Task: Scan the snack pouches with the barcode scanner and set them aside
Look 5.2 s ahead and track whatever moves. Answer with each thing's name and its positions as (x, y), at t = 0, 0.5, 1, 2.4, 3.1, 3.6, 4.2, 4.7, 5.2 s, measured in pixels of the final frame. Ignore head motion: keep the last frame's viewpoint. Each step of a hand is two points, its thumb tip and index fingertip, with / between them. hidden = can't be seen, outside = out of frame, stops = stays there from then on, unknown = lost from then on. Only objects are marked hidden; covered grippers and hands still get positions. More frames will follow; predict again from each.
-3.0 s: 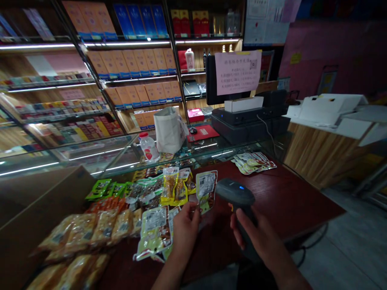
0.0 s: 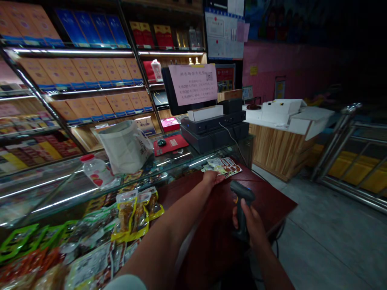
dark gray barcode scanner: (242, 205) (245, 209) (207, 241) (196, 245) (240, 210) (240, 208) (241, 211) (214, 231) (199, 237)
pale green snack pouch: (214, 170) (196, 191) (169, 220) outside (82, 288) stops
pale green snack pouch: hidden (215, 176) (215, 176) (215, 176) (215, 176) (213, 174) (209, 180) (186, 231) (167, 243)
left hand: (220, 167)/(222, 169) (193, 208)/(190, 210) (158, 246)/(161, 249) outside (195, 216)/(194, 219) (218, 178)/(212, 180) (208, 185)/(206, 186) (178, 260)/(171, 258) (156, 267)/(159, 267)
right hand: (242, 199)/(234, 205) (244, 204)/(237, 208) (201, 245)/(202, 255) (188, 248)/(192, 251) (237, 204)/(233, 207) (240, 203)/(234, 207) (240, 204)/(234, 210) (200, 238)/(208, 232) (186, 254)/(195, 247)

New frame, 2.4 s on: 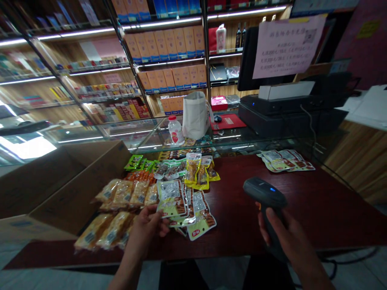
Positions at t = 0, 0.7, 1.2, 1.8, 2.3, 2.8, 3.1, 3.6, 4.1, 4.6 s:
dark gray barcode scanner: (269, 208) (316, 200) (316, 198) (318, 201) (280, 205) (269, 203) (271, 214) (261, 217) (264, 214) (286, 209)
pale green snack pouch: (273, 162) (273, 162) (272, 156) (270, 160) (251, 194) (235, 196) (220, 183) (219, 183) (175, 193) (176, 194)
left hand: (167, 208)/(160, 209) (254, 187)/(252, 189) (277, 163)/(268, 163) (268, 165)/(266, 165) (249, 211)/(237, 207) (228, 208)/(225, 209) (212, 202)/(213, 201) (209, 202)/(213, 202) (166, 200)/(165, 199) (162, 191)/(156, 185)
right hand: (266, 206)/(258, 211) (319, 192)/(301, 195) (321, 193)/(303, 195) (322, 194)/(303, 197) (267, 205)/(268, 204) (257, 210)/(260, 210) (267, 218)/(259, 229) (263, 223)/(254, 242) (265, 216)/(255, 227) (289, 205)/(272, 207)

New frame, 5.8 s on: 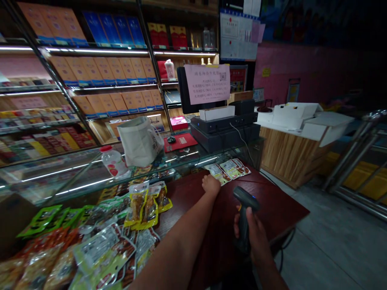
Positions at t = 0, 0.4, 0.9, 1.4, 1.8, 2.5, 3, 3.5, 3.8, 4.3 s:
dark gray barcode scanner: (245, 212) (246, 213) (217, 234) (194, 248) (202, 245) (210, 239) (249, 213) (252, 211) stops
pale green snack pouch: (217, 173) (205, 186) (174, 215) (165, 213) (120, 236) (106, 252) stops
pale green snack pouch: (231, 169) (231, 169) (231, 169) (231, 169) (231, 169) (231, 169) (231, 169) (232, 166) (231, 167) (219, 186)
left hand: (216, 180)/(213, 179) (203, 193)/(201, 196) (167, 236)/(166, 237) (158, 242)/(156, 249) (107, 264)/(105, 264) (70, 266)/(62, 270) (215, 193)/(220, 194) (235, 174)/(223, 171) (231, 175)/(224, 173) (212, 191)/(208, 188)
right hand: (248, 207)/(237, 209) (248, 210)/(238, 213) (216, 237)/(208, 246) (190, 256)/(190, 276) (200, 251)/(198, 267) (205, 241)/(203, 252) (254, 206)/(241, 210) (255, 207)/(244, 211) (255, 207)/(244, 208) (257, 208)/(245, 208)

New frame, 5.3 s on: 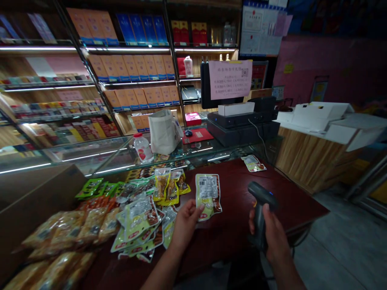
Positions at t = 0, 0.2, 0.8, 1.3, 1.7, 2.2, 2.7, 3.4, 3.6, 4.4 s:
dark gray barcode scanner: (261, 208) (245, 214) (224, 223) (229, 220) (228, 219) (258, 201) (272, 196) (271, 197) (272, 197) (226, 226)
pale green snack pouch: (208, 195) (199, 194) (169, 198) (143, 201) (136, 218) (136, 208) stops
pale green snack pouch: (253, 164) (253, 164) (253, 164) (253, 164) (253, 164) (253, 164) (253, 164) (244, 161) (234, 172) (193, 204)
left hand: (205, 205)/(203, 207) (197, 210)/(197, 208) unknown
right hand: (264, 203)/(252, 206) (249, 213)/(234, 212) (225, 225)/(217, 238) (230, 222)/(223, 235) (228, 218)/(220, 225) (261, 195)/(250, 200) (277, 192)/(263, 195) (276, 192)/(263, 196) (276, 193)/(264, 197) (229, 228)/(222, 249)

